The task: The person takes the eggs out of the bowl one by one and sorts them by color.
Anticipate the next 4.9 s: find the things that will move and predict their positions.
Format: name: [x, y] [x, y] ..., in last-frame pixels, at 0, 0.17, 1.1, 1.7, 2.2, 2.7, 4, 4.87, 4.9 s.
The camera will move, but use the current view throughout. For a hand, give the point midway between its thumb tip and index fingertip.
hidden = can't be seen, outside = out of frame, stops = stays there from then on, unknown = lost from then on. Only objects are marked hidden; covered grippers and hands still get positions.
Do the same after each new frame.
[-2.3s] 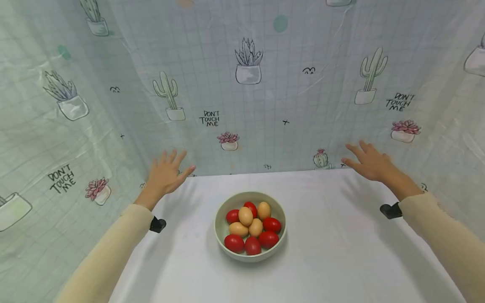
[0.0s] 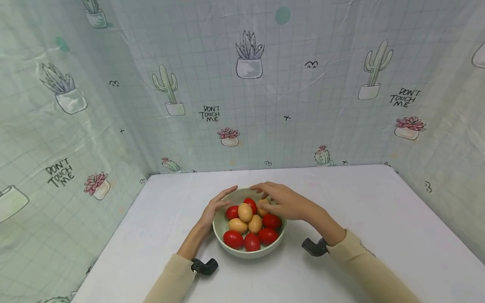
tan egg: [245, 212] [245, 212] [244, 212] [245, 213] [251, 207] [259, 202] [282, 189] [302, 193] [302, 193]
right hand: [252, 199] [247, 204] [239, 211] [241, 217] [246, 212] [253, 205] [278, 194] [298, 197] [298, 197]

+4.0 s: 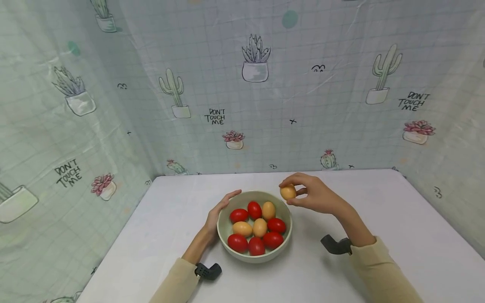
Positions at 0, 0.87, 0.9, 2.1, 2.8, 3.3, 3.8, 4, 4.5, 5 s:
tan egg: [288, 193] [308, 197] [308, 197] [306, 205] stops
right hand: [283, 197] [303, 201] [303, 201] [301, 206] [301, 206] [303, 203] [301, 198] [297, 197] [281, 201] [253, 205]

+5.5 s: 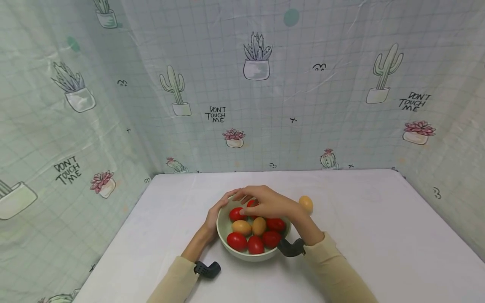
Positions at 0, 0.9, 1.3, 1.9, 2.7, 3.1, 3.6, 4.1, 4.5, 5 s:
tan egg: [242, 227] [242, 227] [239, 228] [241, 230] [242, 224] [248, 216] [251, 209] [264, 203] [281, 196] [302, 196]
right hand: [235, 207] [236, 227] [236, 230] [236, 234] [238, 227] [243, 218] [243, 211] [257, 208] [275, 201] [297, 200]

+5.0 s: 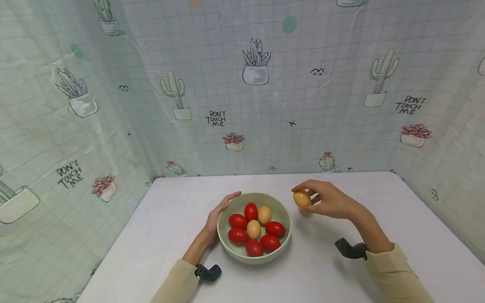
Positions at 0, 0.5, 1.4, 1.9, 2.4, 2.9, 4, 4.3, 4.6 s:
tan egg: [302, 199] [311, 200] [321, 199] [321, 202] stops
right hand: [297, 202] [307, 202] [315, 201] [318, 203] [318, 204] [317, 205] [318, 204] [318, 203] [319, 200]

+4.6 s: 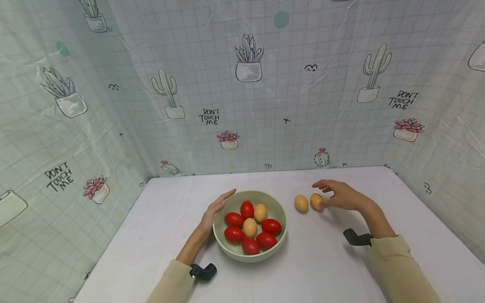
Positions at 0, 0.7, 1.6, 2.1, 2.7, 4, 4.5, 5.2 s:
tan egg: [250, 227] [250, 227] [250, 227] [250, 227] [249, 229] [251, 226] [251, 220] [256, 214]
right hand: [314, 197] [304, 194] [261, 210] [249, 225] [245, 232] [246, 229] [243, 224] [252, 218]

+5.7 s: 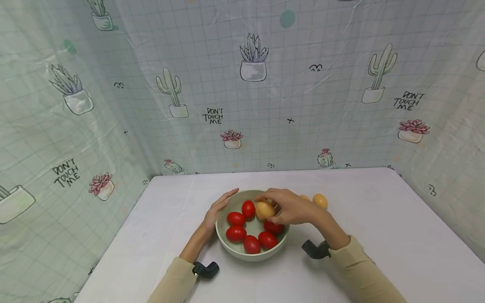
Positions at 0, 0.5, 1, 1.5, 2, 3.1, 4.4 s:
tan egg: [265, 210] [274, 206] [286, 199] [306, 191] [331, 188] [337, 201] [336, 201]
right hand: [260, 212] [269, 208] [283, 202] [301, 194] [326, 190] [334, 203] [334, 202]

